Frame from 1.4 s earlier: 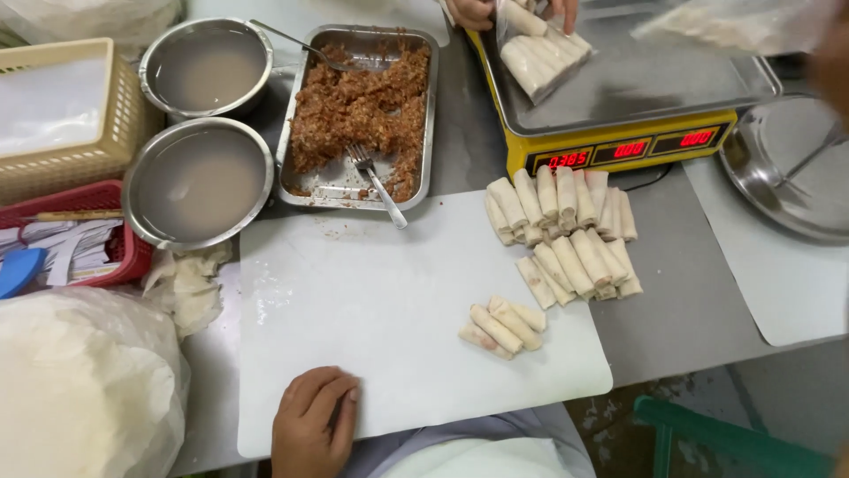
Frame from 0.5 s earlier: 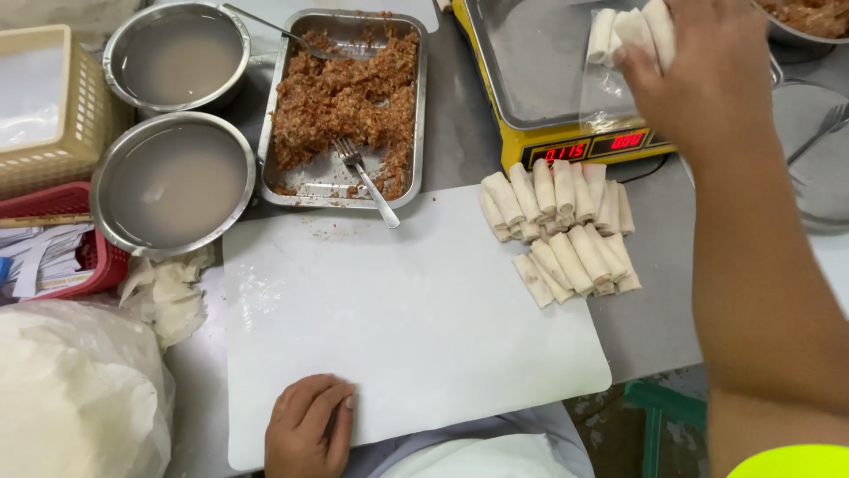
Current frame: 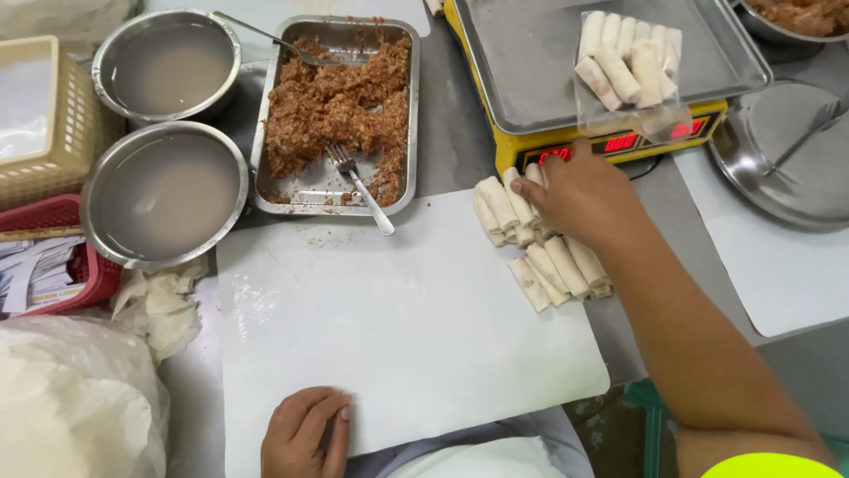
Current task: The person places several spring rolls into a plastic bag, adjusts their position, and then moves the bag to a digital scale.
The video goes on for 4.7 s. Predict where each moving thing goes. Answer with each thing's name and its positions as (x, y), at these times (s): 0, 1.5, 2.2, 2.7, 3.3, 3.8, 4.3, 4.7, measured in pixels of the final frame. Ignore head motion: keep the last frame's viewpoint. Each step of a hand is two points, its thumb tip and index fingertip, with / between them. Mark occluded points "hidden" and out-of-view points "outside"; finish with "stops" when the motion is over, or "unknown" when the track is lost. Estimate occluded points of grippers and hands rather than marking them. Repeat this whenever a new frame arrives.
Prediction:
clear plastic bag of spring rolls: (630, 73) (630, 73) (630, 73) (640, 61) (511, 388) (272, 401) (223, 381) (248, 368)
spring roll: (597, 84) (597, 84) (597, 84) hidden hidden (432, 332) (429, 344) (412, 377)
spring roll: (618, 74) (618, 74) (618, 74) hidden hidden (447, 316) (450, 329) (443, 360)
spring roll: (646, 72) (646, 72) (646, 72) hidden hidden hidden (461, 323) (458, 346)
spring roll: (536, 179) (431, 255) stops
left hand: (341, 406)/(348, 400) (328, 399)/(337, 396) (505, 240)/(509, 216) (603, 74)/(608, 76) (547, 124)/(557, 110) (291, 440)/(297, 374) (336, 349)/(333, 310) (417, 363)/(406, 353)
right hand: (516, 179)/(556, 179) outside (625, 30)/outside (628, 44)/(630, 17) (477, 321)/(430, 218) (437, 341)/(417, 305) (464, 357)/(468, 331) (462, 376)/(462, 363)

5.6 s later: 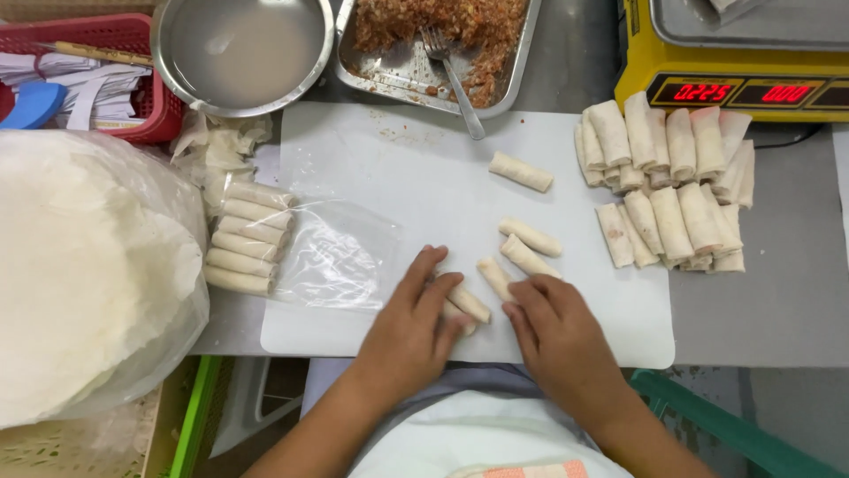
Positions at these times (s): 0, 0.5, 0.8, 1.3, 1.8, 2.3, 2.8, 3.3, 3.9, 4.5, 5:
spring roll: (459, 319) (463, 330) hidden hidden hidden (447, 318) (453, 318) (462, 315) (469, 308) (418, 353) (393, 316)
spring roll: (467, 303) (472, 316) (475, 315) (474, 313) (468, 308) (462, 303) (464, 301) (460, 298) (467, 295) (406, 341) (387, 302)
spring roll: (497, 280) (482, 300) (483, 299) (484, 298) (487, 305) (477, 291) (476, 290) (464, 281) (469, 279) (399, 326) (390, 284)
spring roll: (528, 259) (525, 263) (491, 279) (496, 282) (500, 291) (492, 278) (488, 278) (469, 266) (469, 262) (393, 312) (392, 268)
spring roll: (531, 238) (531, 238) (531, 238) (525, 232) (508, 268) (506, 268) (500, 266) (478, 250) (478, 246) (395, 295) (400, 252)
spring roll: (520, 171) (520, 171) (520, 171) (520, 171) (520, 171) (522, 247) (511, 251) (478, 235) (477, 235) (381, 282) (389, 239)
left hand: (466, 319)/(455, 280) (497, 323)/(472, 270) (503, 319)/(477, 260) (519, 332)/(483, 255) (526, 322)/(499, 254) (465, 346)/(436, 284) (463, 332)/(439, 286) (428, 330)/(434, 299) (368, 278)/(329, 225) (359, 303)/(342, 281) (352, 324)/(341, 296)
right hand: (508, 314)/(512, 289) (543, 303)/(538, 281) (507, 305)/(501, 283) (537, 256)/(533, 234) (529, 252)/(519, 244) (534, 242)/(519, 236) (518, 252)/(510, 235) (448, 332)/(459, 247) (441, 325)/(466, 239) (417, 365)/(389, 300) (382, 352)/(393, 274)

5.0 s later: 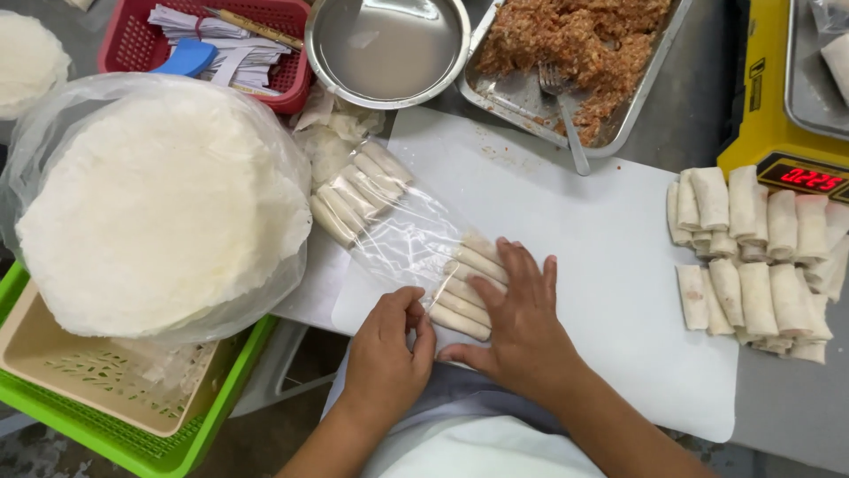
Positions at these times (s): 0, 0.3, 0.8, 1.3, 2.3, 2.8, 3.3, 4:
clear plastic bag of spring rolls: (394, 226) (392, 227) (397, 231) (397, 240) (425, 272) (421, 271) (422, 269) (426, 265)
spring roll: (459, 323) (455, 321) (447, 318) (399, 302) (414, 334) (415, 331) (396, 309) hidden
spring roll: (464, 308) (460, 307) (453, 305) (415, 300) (429, 330) (430, 326) (413, 308) hidden
spring roll: (470, 292) (461, 293) (446, 294) (430, 296) (444, 326) (436, 316) (429, 306) hidden
spring roll: (475, 278) (468, 281) (457, 286) (445, 292) (458, 318) (452, 310) (445, 303) hidden
spring roll: (480, 264) (476, 269) (468, 278) (459, 287) (473, 311) (467, 304) (460, 298) hidden
spring roll: (486, 250) (483, 257) (479, 269) (474, 282) (488, 303) (483, 300) (478, 297) hidden
left hand: (423, 321)/(420, 292) (422, 319)/(415, 289) (425, 325)/(420, 305) (426, 355)/(422, 325) (415, 368)/(408, 346) (419, 382)/(421, 362) (456, 383)/(437, 354) (482, 309)/(493, 303)
right hand: (442, 354)/(472, 283) (432, 325)/(428, 292) (450, 346)/(450, 273) (500, 295)/(493, 269) (511, 336)/(517, 341) (438, 361)/(458, 304) (490, 338)/(495, 306) (508, 336)/(516, 356)

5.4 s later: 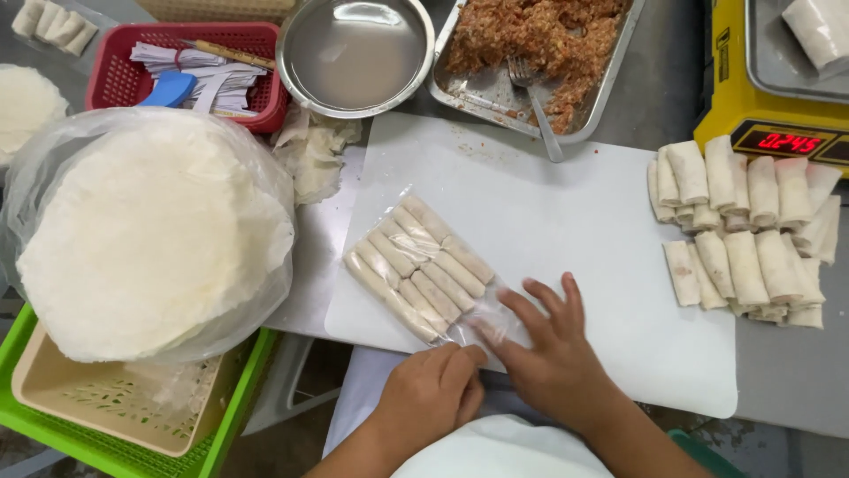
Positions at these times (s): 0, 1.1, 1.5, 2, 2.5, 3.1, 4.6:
clear plastic bag of spring rolls: (424, 272) (434, 279) (438, 282) (435, 282) (432, 278) (418, 319) hidden
spring roll: (417, 321) hidden hidden hidden (435, 327) hidden hidden
spring roll: (424, 307) hidden hidden hidden (443, 312) hidden hidden
left hand: (467, 369)/(477, 363) (426, 272)/(416, 253) (455, 302)/(456, 270) (438, 302)/(421, 245) (519, 384)/(531, 390) (457, 389)/(459, 401) (22, 367)/(34, 342)
right hand: (499, 338)/(490, 327) (482, 304)/(450, 280) (551, 316)/(537, 289) (472, 334)/(490, 264) (493, 305)/(507, 248) (527, 368)/(495, 323) (590, 363)/(583, 344)

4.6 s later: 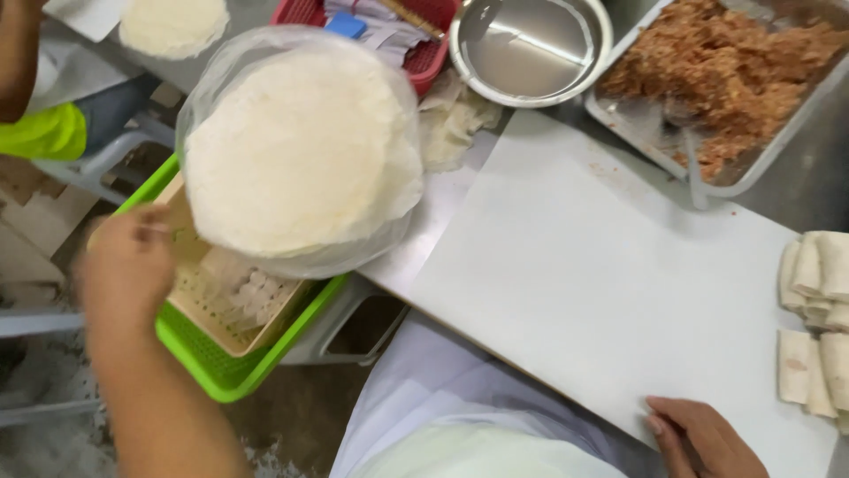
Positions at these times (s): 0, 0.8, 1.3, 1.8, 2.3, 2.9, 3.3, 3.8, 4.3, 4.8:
empty clear plastic bag: hidden hidden outside (638, 394) (525, 233) (517, 245) stops
spring roll: (793, 366) (793, 366) (793, 366) (793, 366) (797, 369) (650, 352) (625, 360) (623, 364) (631, 379) hidden
spring roll: hidden (814, 381) (814, 381) (814, 381) (770, 367) (719, 350) (672, 367) (632, 349) (643, 371) (638, 372)
spring roll: hidden hidden hidden hidden hidden (760, 359) (720, 344) (720, 344) (707, 346) (668, 369)
spring roll: hidden hidden hidden hidden hidden (788, 364) (747, 355) (747, 355) (734, 355) (686, 355)
left hand: (166, 228)/(176, 212) outside outside (595, 380)/(570, 374) (614, 303)/(636, 287) (652, 349)/(663, 339) (617, 338)/(638, 333) (612, 343)/(633, 335) (657, 394)/(659, 349) (667, 396)/(666, 327)
right hand: (656, 422)/(653, 401) (631, 433)/(649, 416) (669, 423)/(675, 407) (750, 433)/(716, 432) (808, 377)/outside (730, 395)/(748, 376) (682, 397)/(701, 384) (644, 387)/(649, 376) (697, 376)/(704, 373) (691, 382)/(707, 361)

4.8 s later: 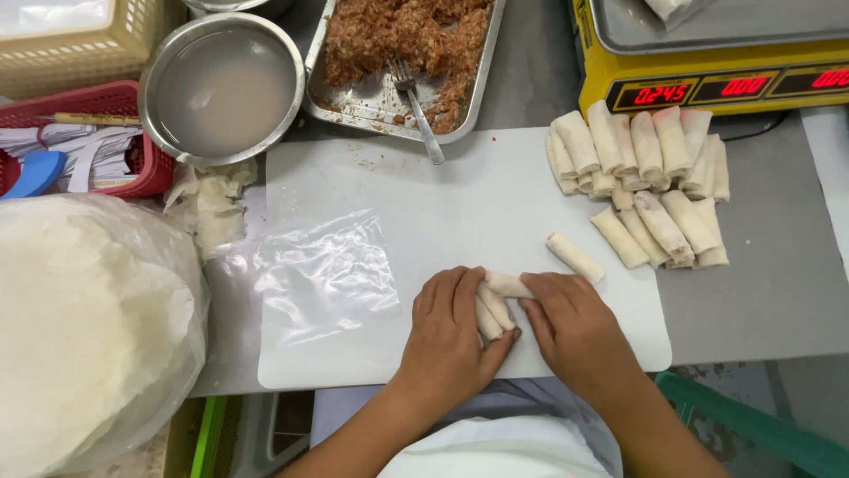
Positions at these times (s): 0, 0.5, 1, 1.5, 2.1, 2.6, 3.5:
spring roll: hidden hidden hidden hidden hidden (465, 329) (501, 335)
spring roll: (576, 258) (576, 258) (563, 262) (520, 272) (527, 277) (520, 277) (504, 264)
spring roll: (620, 238) (620, 238) (620, 238) (620, 238) (596, 240) (529, 264) (502, 245)
left hand: (513, 328)/(479, 272) (514, 321)/(481, 282) (530, 330)/(503, 274) (501, 272)/(513, 240) (505, 271)/(504, 243) (467, 346)/(460, 297) (474, 258)/(468, 207)
right hand: (525, 303)/(526, 278) (520, 312)/(517, 286) (571, 281)/(573, 262) (536, 287)/(528, 270) (596, 262)/(598, 248) (541, 283)/(531, 260) (545, 252)/(527, 227)

